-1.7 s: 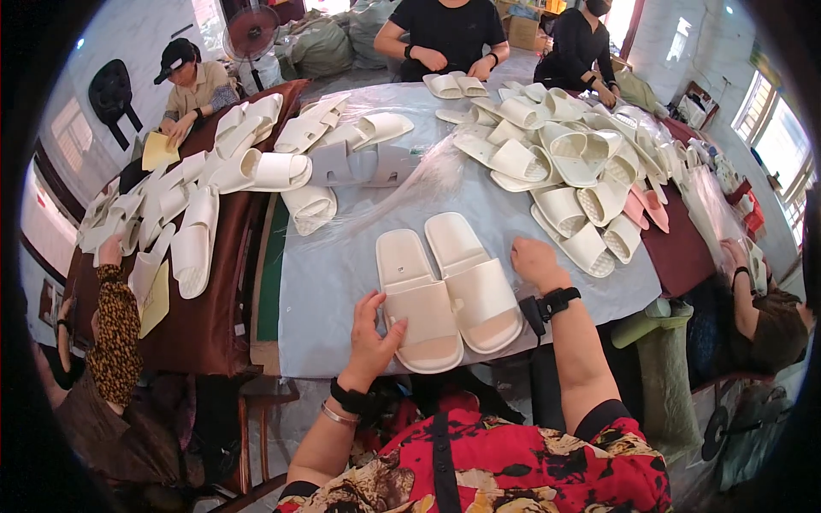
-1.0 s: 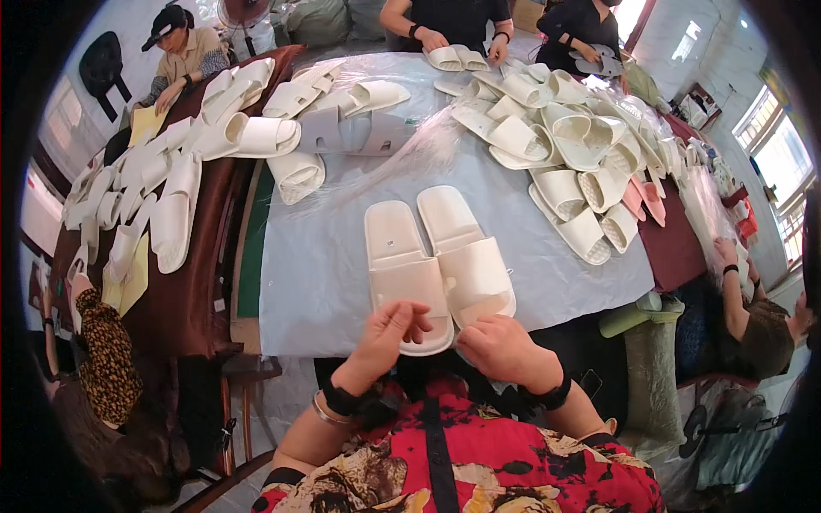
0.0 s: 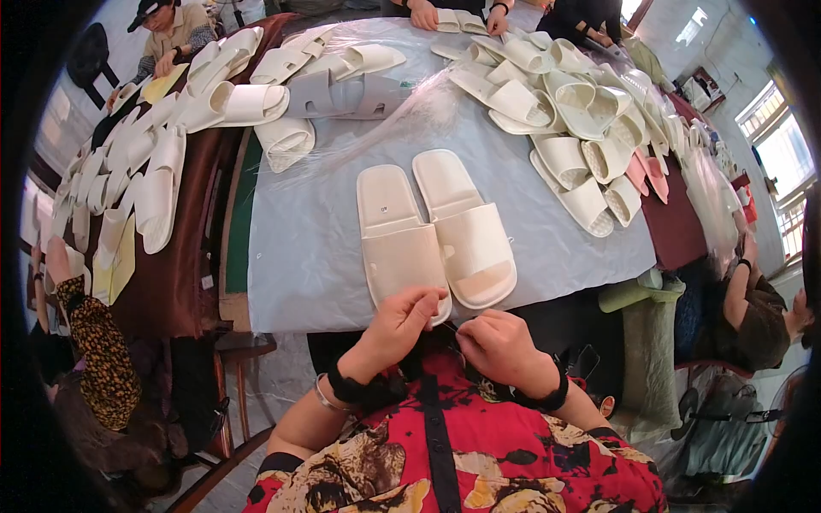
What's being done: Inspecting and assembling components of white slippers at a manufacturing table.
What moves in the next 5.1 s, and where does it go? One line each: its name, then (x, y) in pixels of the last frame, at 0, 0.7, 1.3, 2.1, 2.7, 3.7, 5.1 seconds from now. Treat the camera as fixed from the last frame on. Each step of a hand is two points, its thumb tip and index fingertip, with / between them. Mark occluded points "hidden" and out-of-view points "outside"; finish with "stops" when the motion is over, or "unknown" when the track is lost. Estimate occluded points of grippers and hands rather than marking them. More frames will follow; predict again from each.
white slide slipper: (466, 231) (466, 231) (466, 231) (466, 231) (466, 231) (466, 231) (401, 197)
left hand: (431, 295)/(445, 296) (384, 230)/(382, 215) (354, 212)/(355, 203) (381, 252)/(381, 236) (418, 242)/(415, 238) (421, 203)/(415, 177) (385, 191)/(381, 195)
right hand: (461, 339)/(467, 334) (476, 350)/(483, 350) (442, 306)/(447, 309) (477, 315)/(486, 318) (447, 294)/(455, 295) (446, 362)/(424, 342) (496, 208)/(497, 207)

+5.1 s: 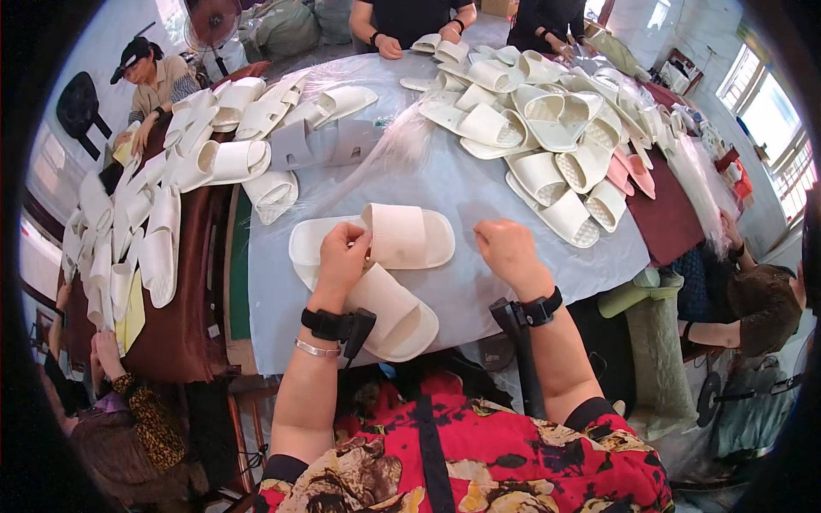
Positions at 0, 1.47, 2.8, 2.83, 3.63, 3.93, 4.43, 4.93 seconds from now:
left hand: (368, 233)/(366, 237) (363, 227)/(361, 229) (354, 265)/(354, 262) (353, 266)/(353, 263) (359, 237)/(359, 236) (375, 225)/(375, 229) (374, 224)/(374, 228) (374, 217)/(376, 217)
right hand: (477, 236)/(478, 234) (432, 238)/(425, 226) (416, 238)/(415, 236) (425, 234)/(424, 232) (449, 271)/(448, 252) (449, 249)/(444, 240) (433, 240)/(429, 238) (429, 241)/(427, 238)

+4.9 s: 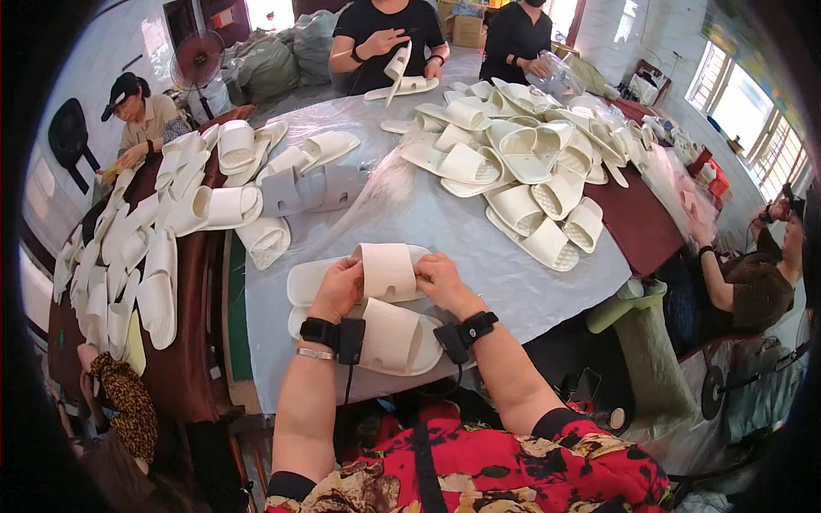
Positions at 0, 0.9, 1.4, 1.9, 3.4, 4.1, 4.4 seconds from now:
left hand: (364, 259)/(366, 258) (363, 268)/(364, 270) (370, 290)/(371, 286) (372, 295)/(374, 290) (375, 307)/(373, 302) stops
right hand: (418, 279)/(416, 276) (421, 279)/(419, 275) (390, 282)/(385, 268) (363, 275)/(361, 269) (381, 306)/(386, 299) stops

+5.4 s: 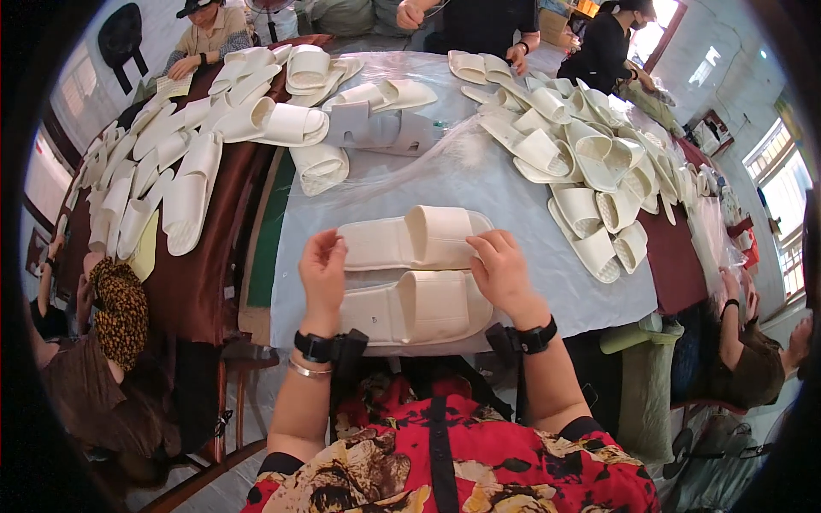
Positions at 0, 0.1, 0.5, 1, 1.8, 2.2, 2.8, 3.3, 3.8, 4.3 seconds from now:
white slide slipper: (413, 309) (413, 308) (397, 313) (377, 307) (382, 310) (395, 327) (579, 214) (671, 279) (658, 245) (657, 253)
white slide slipper: (416, 240) (417, 239) (394, 243) (374, 239) (386, 228) (383, 265) (625, 187) (694, 299) (684, 262) (680, 270)
left hand: (344, 243)/(342, 235) (324, 250)/(323, 243) (309, 266)/(308, 264) (302, 262)/(302, 260) (352, 230)/(347, 213) (402, 262)/(397, 241) (349, 247)/(350, 240) (363, 289)/(362, 284) (379, 289)/(377, 285) (341, 189)/(337, 181)
right hand: (472, 264)/(468, 242) (478, 278)/(472, 245) (445, 280)/(436, 262) (422, 281)/(403, 258) (422, 279)/(405, 261) (436, 291)/(420, 267) (614, 252)/(619, 229) (675, 312)/(689, 306) (651, 271)/(672, 264) (475, 294)/(479, 268)

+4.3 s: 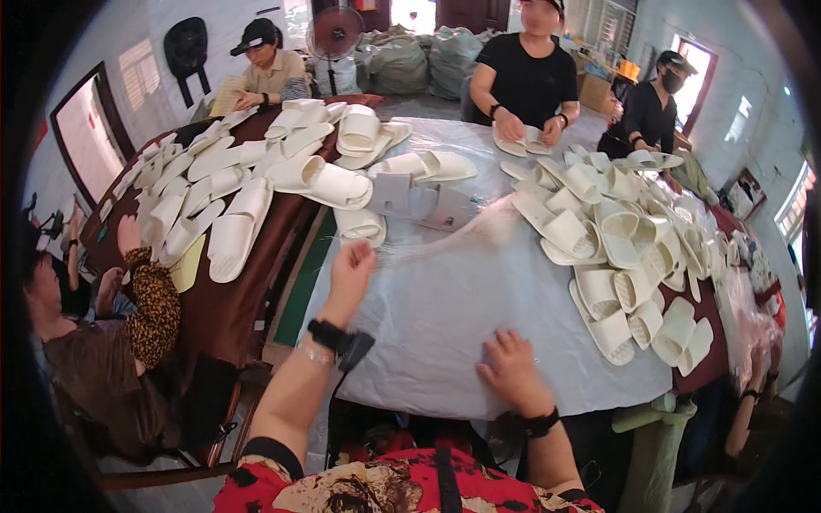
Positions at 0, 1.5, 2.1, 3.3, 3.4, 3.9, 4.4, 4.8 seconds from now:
white slide slipper: (298, 174) (434, 295) (481, 345) (437, 348) stops
white slide slipper: (340, 187) (484, 340) (617, 348) (498, 354) (495, 353) (500, 347) stops
left hand: (374, 253)/(372, 245) (437, 318)/(440, 310) (465, 337)/(467, 325) (416, 313)/(412, 302) (403, 288)/(398, 278) (365, 324)/(362, 323) (292, 388)/(291, 386) (430, 398)/(431, 394)
right hand: (488, 365)/(495, 342) (489, 380)/(484, 367) (666, 395)/(672, 375) (516, 356)/(530, 329) (515, 356)/(528, 328) (477, 382)/(479, 354) (463, 398)/(467, 372) (463, 414)/(466, 404)

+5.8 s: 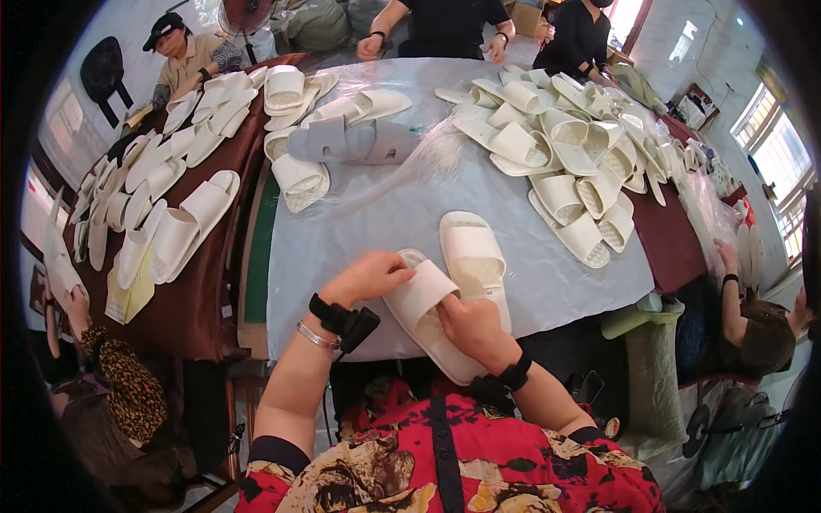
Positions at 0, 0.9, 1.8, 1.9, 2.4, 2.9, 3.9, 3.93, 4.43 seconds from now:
white slide slipper: (430, 310) (457, 315) stops
left hand: (410, 273)/(401, 274) (402, 211)/(403, 212) (443, 212)/(439, 211) (448, 217)/(441, 210) (460, 243)/(459, 253) (451, 237)/(442, 225) (443, 260)/(443, 256) (445, 263)/(444, 257) (448, 273)/(441, 258)
right hand: (441, 308)/(450, 312) (438, 374)/(423, 357) (508, 311)/(516, 321) (503, 311)/(511, 321) (481, 284)/(487, 294) (479, 264)/(484, 250) (462, 269)/(462, 260) stops

